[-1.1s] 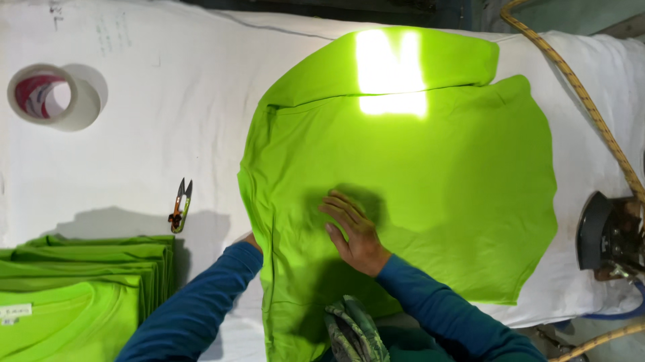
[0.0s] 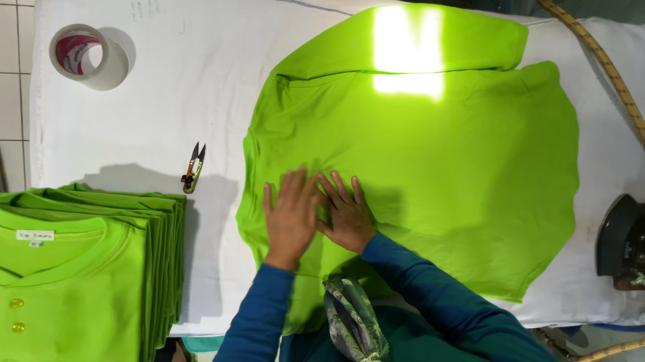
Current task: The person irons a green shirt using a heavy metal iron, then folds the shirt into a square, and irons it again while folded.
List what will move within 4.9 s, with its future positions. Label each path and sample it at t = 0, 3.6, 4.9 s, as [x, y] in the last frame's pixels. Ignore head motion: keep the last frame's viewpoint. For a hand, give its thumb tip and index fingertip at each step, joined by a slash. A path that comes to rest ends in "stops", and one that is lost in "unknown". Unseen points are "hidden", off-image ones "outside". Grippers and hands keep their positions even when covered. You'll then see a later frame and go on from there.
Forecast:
lime green long-sleeved shirt: [408, 171] [403, 143] [412, 143]
left hand: [316, 201]/[316, 182] [250, 67]/[246, 81] [371, 51]/[372, 36]
right hand: [311, 226]/[312, 191] [532, 78]/[533, 83] [495, 92]/[506, 71]

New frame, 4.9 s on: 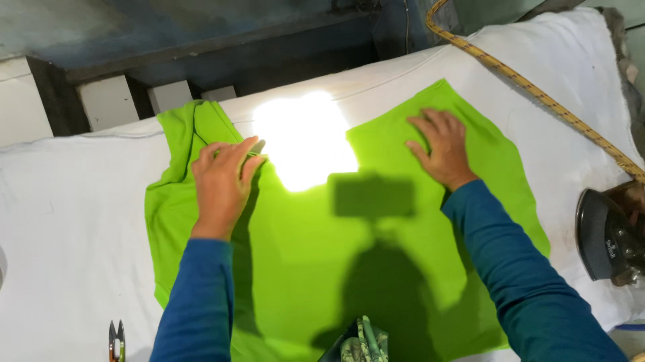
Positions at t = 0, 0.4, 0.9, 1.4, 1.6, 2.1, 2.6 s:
lime green long-sleeved shirt: [343, 236] [336, 241] [352, 250] [362, 252] [367, 256] [368, 275] [357, 275]
left hand: [261, 163]/[257, 147] [245, 173]/[259, 152] [319, 283]/[283, 250] [329, 340]/[275, 309] outside/[314, 341] outside outside
right hand: [409, 149]/[412, 124] [433, 122]/[437, 96] [417, 205]/[419, 174] [493, 245]/[515, 223] [480, 289]/[502, 264] outside/[521, 351] [528, 356]/[514, 348]

